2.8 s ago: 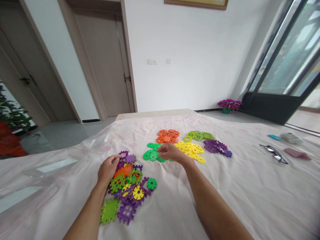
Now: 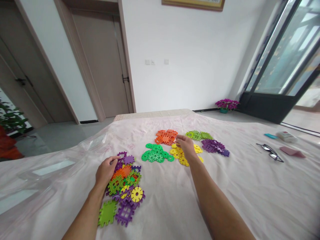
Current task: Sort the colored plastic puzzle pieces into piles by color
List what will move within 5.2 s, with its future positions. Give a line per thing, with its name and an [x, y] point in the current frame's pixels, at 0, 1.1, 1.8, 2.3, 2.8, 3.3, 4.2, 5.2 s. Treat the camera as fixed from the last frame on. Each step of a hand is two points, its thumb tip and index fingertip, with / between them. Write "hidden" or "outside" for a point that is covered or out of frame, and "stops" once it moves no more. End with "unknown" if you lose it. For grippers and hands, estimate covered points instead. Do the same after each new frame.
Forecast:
purple square frame piece: [178, 140] [178, 139] [195, 136] hidden hidden hidden hidden hidden
yellow round gear piece: [137, 194] [137, 194] [137, 194] [137, 194] [137, 194] [137, 194] [145, 174] [147, 174]
orange solid square piece: [122, 172] [122, 172] [122, 172] [122, 172] [122, 172] [122, 172] [129, 168] [128, 168]
left hand: [116, 159]/[119, 158] [116, 159]/[119, 158] [116, 160]/[119, 158] [116, 159]/[119, 158] [117, 159]/[119, 158] [116, 159]/[120, 158] [114, 166]/[118, 162] [116, 168]/[119, 164]
right hand: [178, 140]/[176, 136] [174, 143]/[175, 144] [198, 134]/[197, 139] [185, 139]/[183, 143] [184, 136]/[184, 139] [137, 220]/[129, 178] [148, 176]/[145, 176] [148, 173]/[151, 175]

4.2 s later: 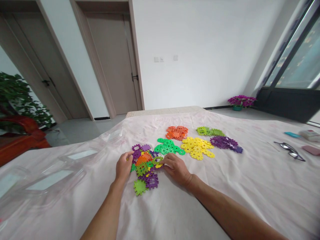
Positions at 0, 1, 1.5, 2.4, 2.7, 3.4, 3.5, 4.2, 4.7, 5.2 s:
yellow round gear piece: [159, 165] [160, 165] [195, 144] hidden hidden hidden hidden hidden hidden hidden
yellow round gear piece: hidden hidden hidden [149, 175] [149, 176] [158, 163] [166, 156] hidden hidden hidden
lime green window piece: [157, 161] [157, 161] [157, 161] [157, 161] [157, 161] [157, 161] [157, 161] [157, 161] [164, 158] [200, 137]
right hand: [162, 166]/[160, 165] [162, 163]/[165, 165] [195, 141]/[193, 140] [154, 178]/[149, 170] [149, 179]/[146, 174] [160, 161]/[157, 161] [168, 153]/[165, 152] [164, 166]/[162, 158] [166, 161]/[164, 161] [201, 135]/[201, 136]

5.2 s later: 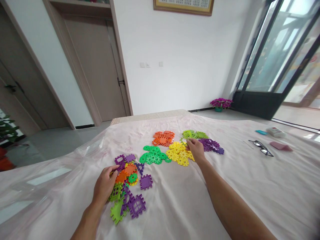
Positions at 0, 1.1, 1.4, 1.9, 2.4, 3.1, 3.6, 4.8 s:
purple solid square piece: [146, 182] [145, 182] [145, 174] [182, 141] [200, 141] [199, 143] [199, 143] hidden
purple four-pane square piece: [137, 205] [137, 205] [137, 205] [137, 205] [137, 205] [134, 206] [137, 181] [202, 143]
right hand: [186, 139]/[186, 140] [148, 194]/[143, 178] [149, 176]/[146, 179] [186, 139]/[184, 138] [201, 142]/[200, 136] [141, 221]/[132, 193] [144, 180]/[140, 181] [200, 148]/[195, 145]

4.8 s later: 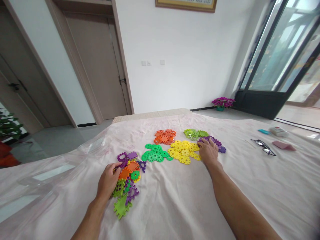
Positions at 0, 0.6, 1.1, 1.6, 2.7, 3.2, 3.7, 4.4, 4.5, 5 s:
purple triangle piece: [133, 193] [133, 193] [130, 198] [152, 165] hidden hidden hidden hidden hidden hidden
dark indigo triangle piece: [142, 165] [142, 165] [142, 165] [142, 165] [142, 165] [144, 172] [150, 165] [211, 139] hidden hidden
orange solid square piece: [129, 170] [129, 170] [129, 170] [129, 170] [129, 170] [129, 170] [129, 170] [129, 170] [127, 172] [129, 182]
red-orange solid square piece: hidden hidden hidden hidden hidden hidden hidden hidden [134, 166] [141, 170]
right hand: [202, 147]/[197, 143] [180, 147]/[175, 145] [136, 208]/[127, 193] [152, 163]/[148, 161] [161, 157]/[156, 155] [146, 180]/[145, 174] [151, 165]/[153, 167] [211, 138]/[211, 135] [205, 138]/[204, 133] [153, 168]/[147, 163]

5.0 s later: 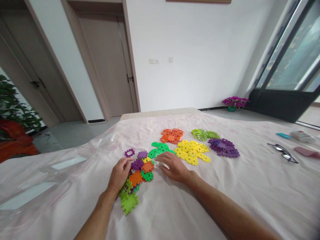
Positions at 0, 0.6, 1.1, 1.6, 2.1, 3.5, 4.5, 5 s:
green round gear piece: [147, 176] [145, 175] [144, 173] [166, 154] hidden hidden hidden hidden
red-orange solid square piece: [148, 167] [148, 172] [148, 176] [154, 167] [154, 171] [156, 179] stops
left hand: [129, 163]/[134, 160] [126, 162]/[130, 160] [125, 162]/[130, 160] [125, 162]/[130, 160] [126, 162]/[130, 160] [127, 161]/[131, 159] [134, 160]/[135, 152] [140, 163]/[143, 157]
right hand: [160, 167]/[154, 161] [147, 180]/[142, 170] [151, 174]/[152, 176] [167, 154]/[164, 149] [158, 171]/[160, 176] [151, 153]/[150, 154] [156, 151]/[153, 147] [149, 158]/[147, 149]

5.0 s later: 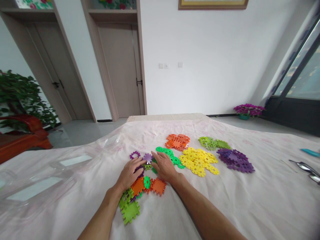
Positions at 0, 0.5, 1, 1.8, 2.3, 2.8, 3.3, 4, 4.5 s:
light purple solid square piece: [148, 157] [160, 151] [225, 148] [215, 153] stops
lime green lattice piece: [148, 166] [148, 166] [148, 166] [152, 166] [157, 160] hidden hidden hidden hidden
lime green square frame piece: hidden hidden [148, 167] [148, 167] [148, 167] [148, 167] [148, 167] [150, 166] [175, 145]
left hand: [142, 168]/[146, 161] [140, 167]/[145, 162] [139, 166]/[144, 164] [141, 168]/[146, 166] [142, 168]/[146, 168] [141, 167]/[145, 168] [141, 170]/[144, 171] [141, 169]/[143, 171] [141, 167]/[143, 168]
right hand: [152, 164]/[151, 154] [165, 151]/[164, 150] [228, 149]/[229, 145] [156, 164]/[154, 155] [160, 160]/[160, 162] unknown

